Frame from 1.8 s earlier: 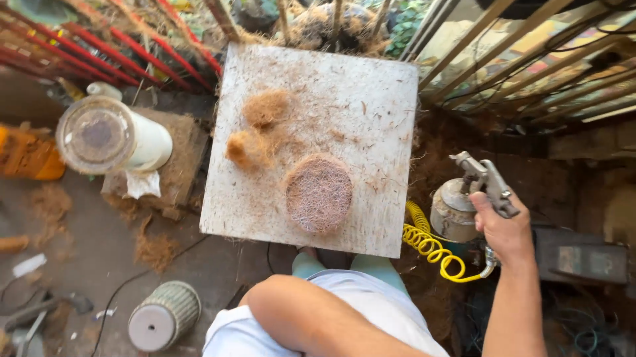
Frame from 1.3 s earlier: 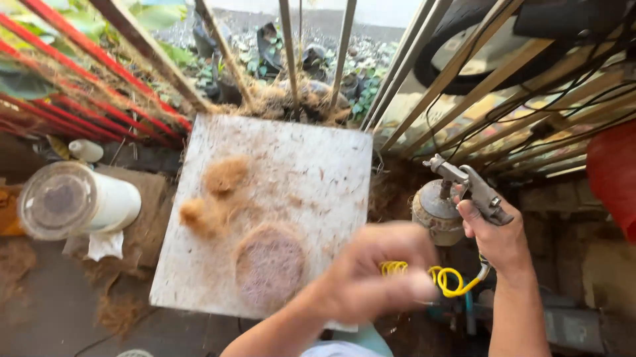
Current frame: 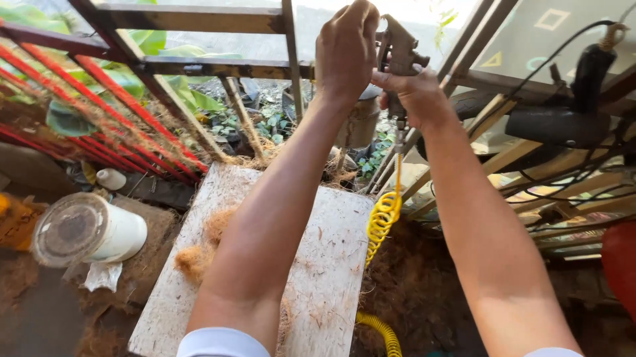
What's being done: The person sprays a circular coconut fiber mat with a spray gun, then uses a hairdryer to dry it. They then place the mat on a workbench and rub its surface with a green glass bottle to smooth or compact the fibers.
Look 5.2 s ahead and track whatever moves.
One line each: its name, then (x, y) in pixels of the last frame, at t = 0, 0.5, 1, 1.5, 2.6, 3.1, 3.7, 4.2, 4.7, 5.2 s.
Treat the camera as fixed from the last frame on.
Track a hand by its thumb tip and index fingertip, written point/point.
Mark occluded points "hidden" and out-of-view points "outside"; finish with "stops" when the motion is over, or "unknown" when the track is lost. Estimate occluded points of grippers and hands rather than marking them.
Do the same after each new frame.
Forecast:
black hairdryer: (566, 117) (566, 117) (580, 120) outside (293, 348) (306, 350) (274, 344) outside (255, 348) (248, 356)
left hand: (369, 13)/(371, 32) (378, 129)/(383, 128) (431, 214)/(428, 221) (383, 255)/(383, 262) outside outside outside/(204, 352) outside/(208, 346) (213, 355)/(205, 339) (213, 354)/(206, 336)
right hand: (373, 76)/(378, 79) (551, 92)/(530, 96) (629, 83)/(596, 74) outside outside outside outside outside outside outside

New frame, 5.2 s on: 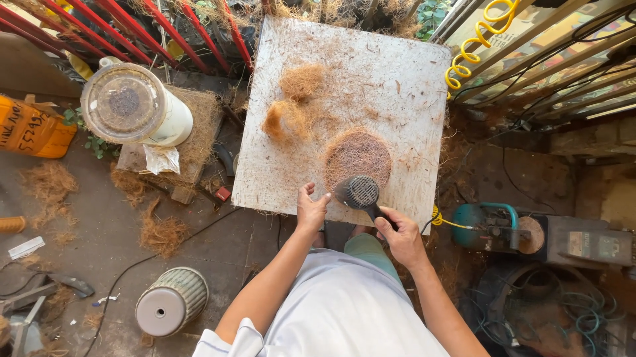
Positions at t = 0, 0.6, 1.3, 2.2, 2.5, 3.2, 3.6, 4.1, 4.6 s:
black hairdryer: (360, 194) (388, 147) (408, 147) (378, 148) (395, 159) (410, 172) (368, 191) (365, 200) (375, 185)
left hand: (329, 195)/(312, 185) (330, 195)/(317, 176) (339, 194)/(331, 171) (325, 171)/(321, 155) (332, 173)/(329, 158) (329, 180)/(329, 169) (320, 180)/(321, 186) (315, 184)/(316, 191) (311, 182)/(318, 185)
right hand: (377, 217)/(374, 211) (395, 173)/(392, 172) (414, 173)/(409, 174) (388, 174)/(385, 171) (402, 185)/(397, 186) (418, 200)/(414, 199) (382, 217)/(381, 211) (382, 224)/(379, 217) (389, 211)/(386, 205)

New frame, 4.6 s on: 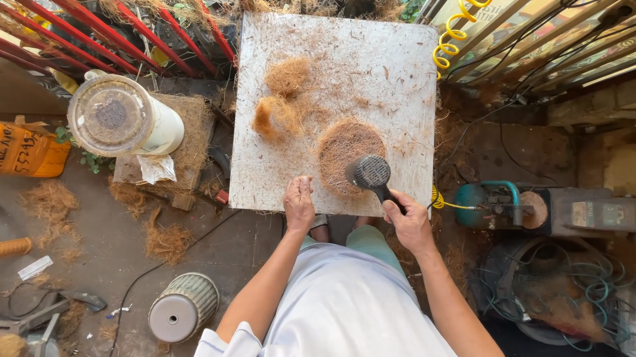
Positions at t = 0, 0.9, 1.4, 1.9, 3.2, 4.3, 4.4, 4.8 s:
black hairdryer: (370, 176) (394, 171) (367, 150) (391, 123) (364, 186) (375, 181) (355, 191) (385, 177)
left hand: (305, 178)/(312, 180) (306, 179)/(312, 182) (304, 182)/(312, 185) (309, 171)/(309, 160) (305, 173)/(309, 163) (306, 175)/(310, 167) stops
right hand: (385, 201)/(382, 194) (408, 198)/(405, 196) (378, 176)/(377, 172) (398, 150)/(395, 150) (380, 210)/(378, 204) (391, 206)/(388, 200) (372, 213)/(370, 206) (400, 202)/(398, 199)

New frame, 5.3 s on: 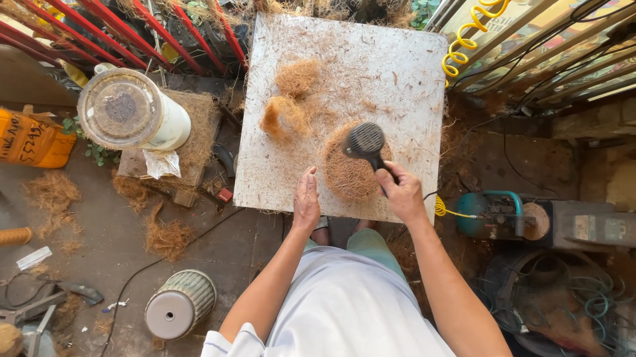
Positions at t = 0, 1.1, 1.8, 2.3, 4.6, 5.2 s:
black hairdryer: (366, 145) (361, 162) (385, 178) (445, 150) hidden hidden
left hand: (311, 175)/(316, 167) (312, 167)/(317, 161) (309, 170)/(313, 163) (325, 162)/(326, 151) (365, 126)/(356, 110) (312, 137)/(317, 152)
right hand: (376, 170)/(376, 167) (373, 189)/(372, 183) (396, 204)/(394, 200) (441, 184)/(434, 173) unknown

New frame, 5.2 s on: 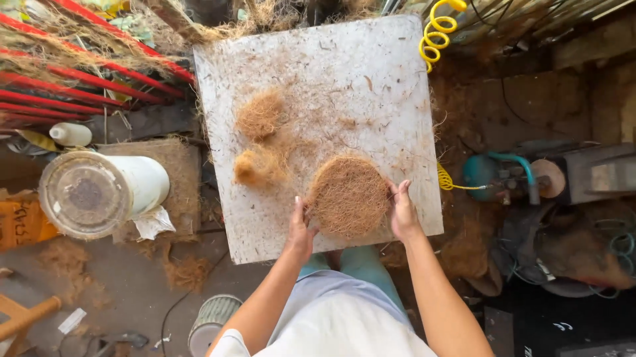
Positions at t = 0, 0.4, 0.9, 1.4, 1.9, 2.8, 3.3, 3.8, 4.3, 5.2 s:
round coconut fiber mat: (348, 196) (349, 194) (374, 217) (432, 290) outside outside outside outside outside outside
left hand: (296, 196)/(306, 197) (296, 198)/(310, 193) (313, 218)/(324, 212) (397, 266)/(406, 262) outside/(395, 345) outside outside outside outside/(314, 356) outside
right hand: (412, 179)/(387, 175) (413, 181)/(388, 174) (451, 217)/(418, 199) (506, 338)/(475, 296) outside outside outside outside outside outside

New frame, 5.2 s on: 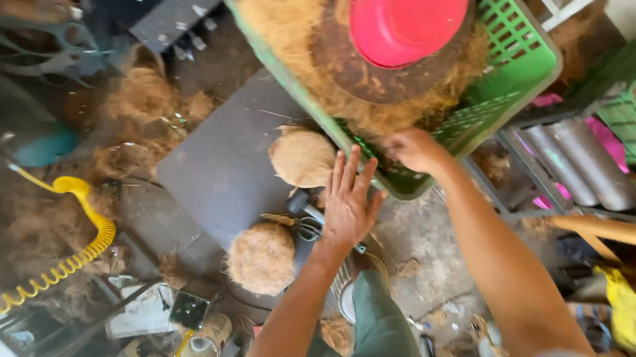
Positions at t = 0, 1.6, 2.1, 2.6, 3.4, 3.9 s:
black rubber mallet: (312, 211) (312, 211) (312, 211) (312, 211) (322, 225) (308, 226)
left hand: (381, 195)/(370, 164) (201, 319)/(207, 298) (226, 296)/(232, 262) (241, 308)/(227, 290) (313, 315)/(298, 298) (318, 315)/(301, 295)

